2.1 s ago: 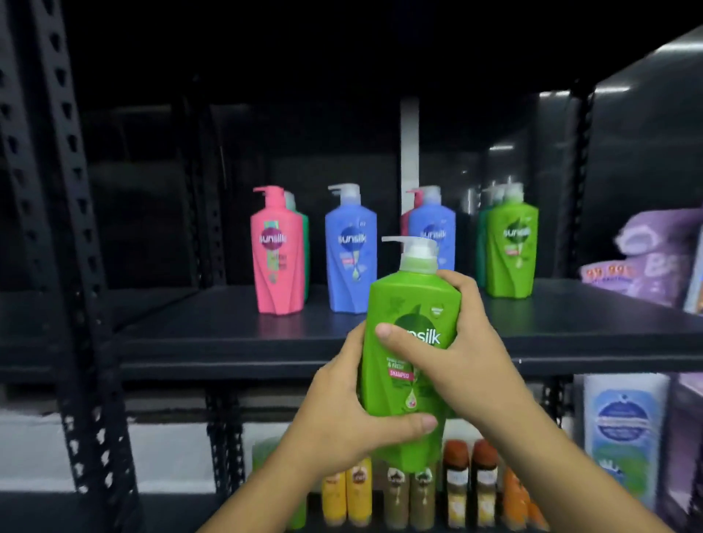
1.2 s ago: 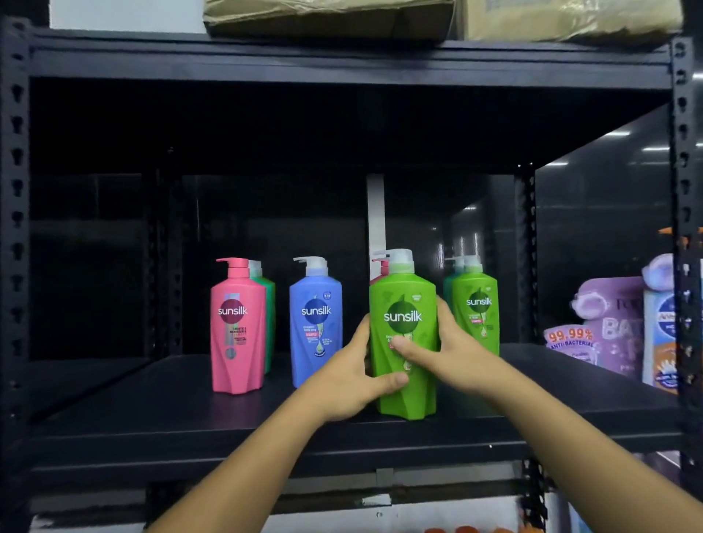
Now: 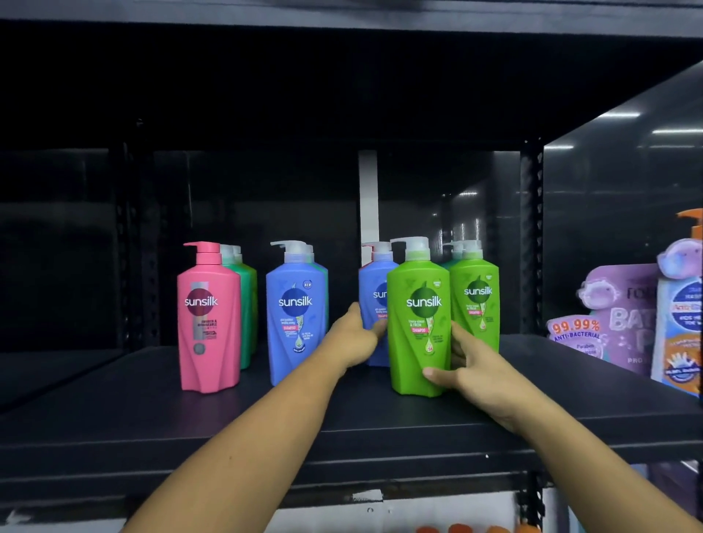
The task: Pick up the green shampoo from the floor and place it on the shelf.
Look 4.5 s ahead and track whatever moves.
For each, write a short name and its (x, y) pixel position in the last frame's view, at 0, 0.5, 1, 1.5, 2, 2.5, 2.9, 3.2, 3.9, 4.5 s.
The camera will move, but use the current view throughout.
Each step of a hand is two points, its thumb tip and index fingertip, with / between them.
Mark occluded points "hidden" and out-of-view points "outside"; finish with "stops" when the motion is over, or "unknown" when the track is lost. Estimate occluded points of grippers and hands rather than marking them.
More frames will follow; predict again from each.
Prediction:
green Sunsilk pump bottle: (420, 323) (393, 320) stops
left hand: (388, 317)/(374, 308) (404, 359)/(378, 317) (394, 353)/(372, 325) (398, 349)/(373, 324) (404, 361)/(374, 341) (403, 367)/(371, 347) (403, 366)/(371, 347) (400, 364)/(369, 347) (304, 339)/(282, 313) (314, 363)/(283, 310)
right hand: (423, 376)/(422, 331) (403, 377)/(406, 344) (403, 379)/(405, 361) (458, 332)/(484, 320) (465, 341)/(497, 325) (466, 340)/(494, 326) (467, 341)/(494, 327) (468, 340)/(496, 328) (367, 333)/(413, 287) (372, 352)/(418, 286)

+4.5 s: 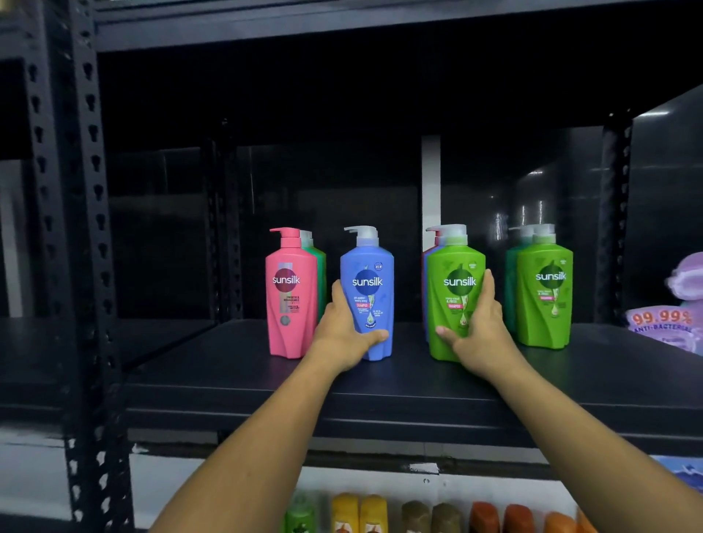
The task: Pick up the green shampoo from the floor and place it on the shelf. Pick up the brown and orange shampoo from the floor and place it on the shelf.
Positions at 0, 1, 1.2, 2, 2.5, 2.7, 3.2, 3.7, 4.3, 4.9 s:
left hand: (384, 338)/(355, 289) (308, 333)/(279, 290) (307, 331)/(279, 290) (274, 496)/(278, 439) outside outside outside outside outside outside
right hand: (439, 331)/(487, 270) (355, 337)/(394, 287) (356, 337)/(394, 288) (295, 525)/(292, 442) outside outside outside outside outside outside

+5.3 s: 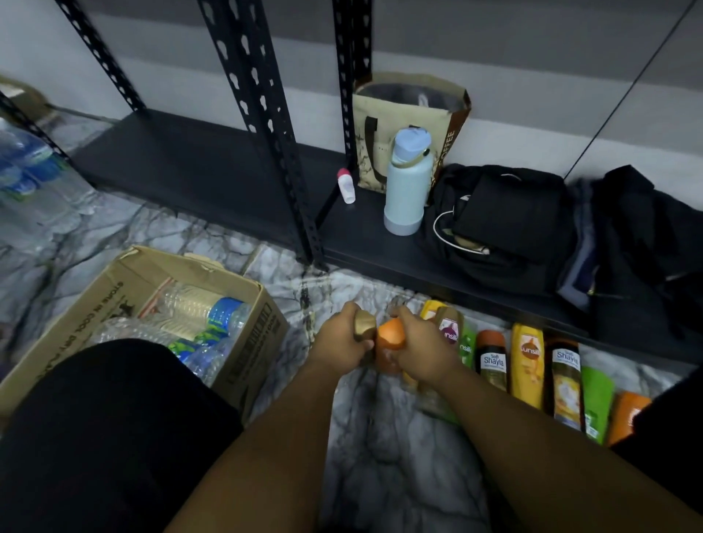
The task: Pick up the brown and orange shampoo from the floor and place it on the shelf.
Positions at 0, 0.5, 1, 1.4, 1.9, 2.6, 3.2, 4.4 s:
brown Sunsilk bottle: (364, 332) (368, 313) outside hidden hidden outside outside outside
orange Sunsilk bottle: (389, 344) (406, 321) hidden hidden hidden outside outside outside
left hand: (370, 343)/(360, 317) (378, 313)/(362, 284) unknown
right hand: (388, 354)/(390, 315) (396, 324)/(416, 295) unknown

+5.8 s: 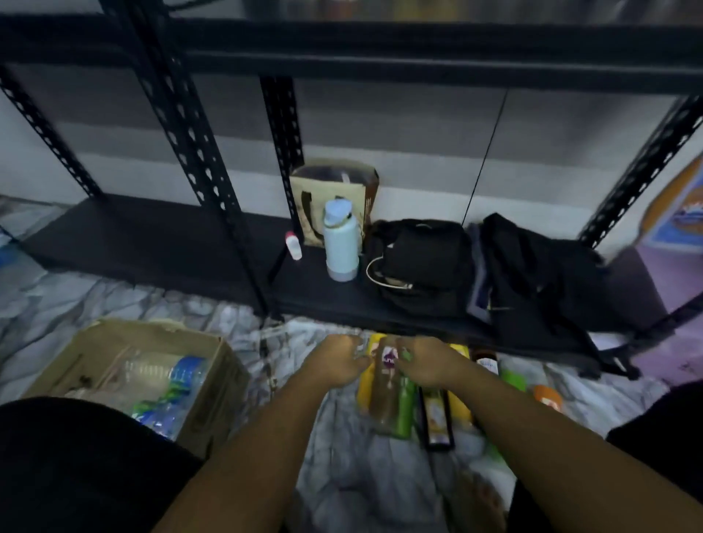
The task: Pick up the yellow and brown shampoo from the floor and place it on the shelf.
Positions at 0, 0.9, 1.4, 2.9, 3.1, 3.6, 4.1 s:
yellow Sunsilk bottle: (368, 379) (370, 371) (354, 363) (319, 336) (321, 228) outside outside
brown Sunsilk bottle: (386, 385) (386, 384) (377, 381) (358, 317) (380, 220) outside outside
left hand: (368, 356)/(357, 355) (377, 352)/(381, 348) (356, 349)/(352, 330) (328, 296)/(322, 285) (326, 167)/(314, 148) outside outside
right hand: (393, 363)/(396, 353) (377, 354)/(387, 349) (371, 357)/(382, 341) (352, 305)/(363, 273) (372, 188)/(386, 154) outside outside

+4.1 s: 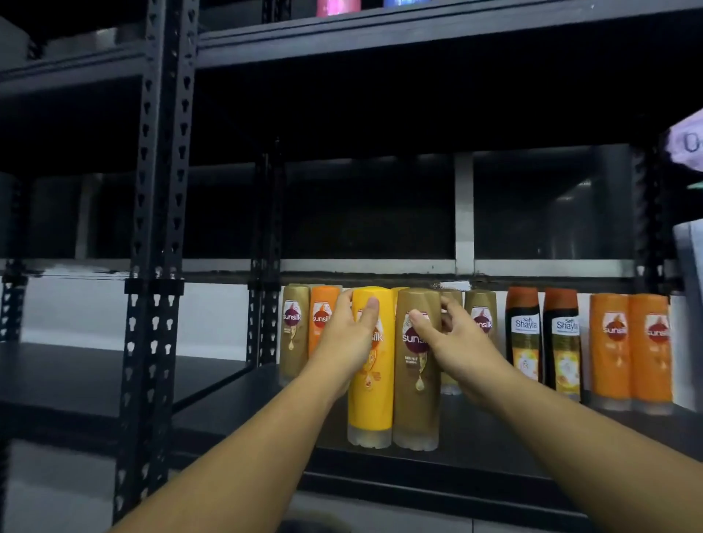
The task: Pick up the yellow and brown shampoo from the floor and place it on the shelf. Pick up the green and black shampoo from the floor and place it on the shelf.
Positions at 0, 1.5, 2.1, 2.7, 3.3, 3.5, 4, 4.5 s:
yellow Sunsilk bottle: (371, 366) (374, 339) stops
brown Sunsilk bottle: (417, 368) (409, 342) (409, 342) (400, 339) stops
left hand: (375, 295)/(358, 283) (373, 376)/(358, 348) (372, 374)/(360, 359) (374, 381)/(359, 381) (403, 440)/(391, 457) (428, 492)/(422, 454) outside outside
right hand: (411, 314)/(422, 297) (403, 384)/(415, 370) (400, 380)/(417, 387) (403, 380)/(421, 394) (424, 444)/(423, 430) (437, 496)/(432, 455) outside outside

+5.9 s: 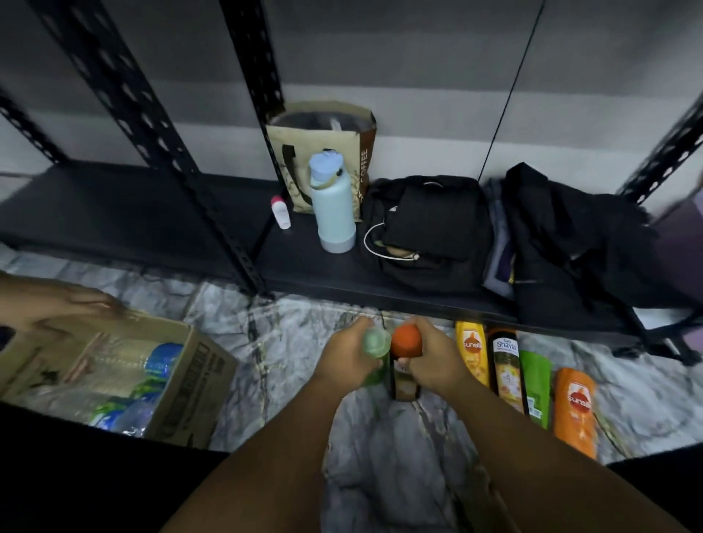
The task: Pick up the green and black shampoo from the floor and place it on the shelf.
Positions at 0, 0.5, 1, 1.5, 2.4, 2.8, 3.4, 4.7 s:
slim green Sunsilk bottle: (376, 354) (375, 364) (370, 330) hidden hidden outside outside outside
black Shayla bottle with orange cap: (405, 360) (405, 368) (413, 350) hidden hidden outside outside outside
left hand: (378, 366)/(375, 340) (374, 370)/(372, 347) (372, 307)/(368, 277) unknown
right hand: (404, 366)/(402, 335) (408, 379)/(405, 353) (425, 302)/(438, 289) unknown

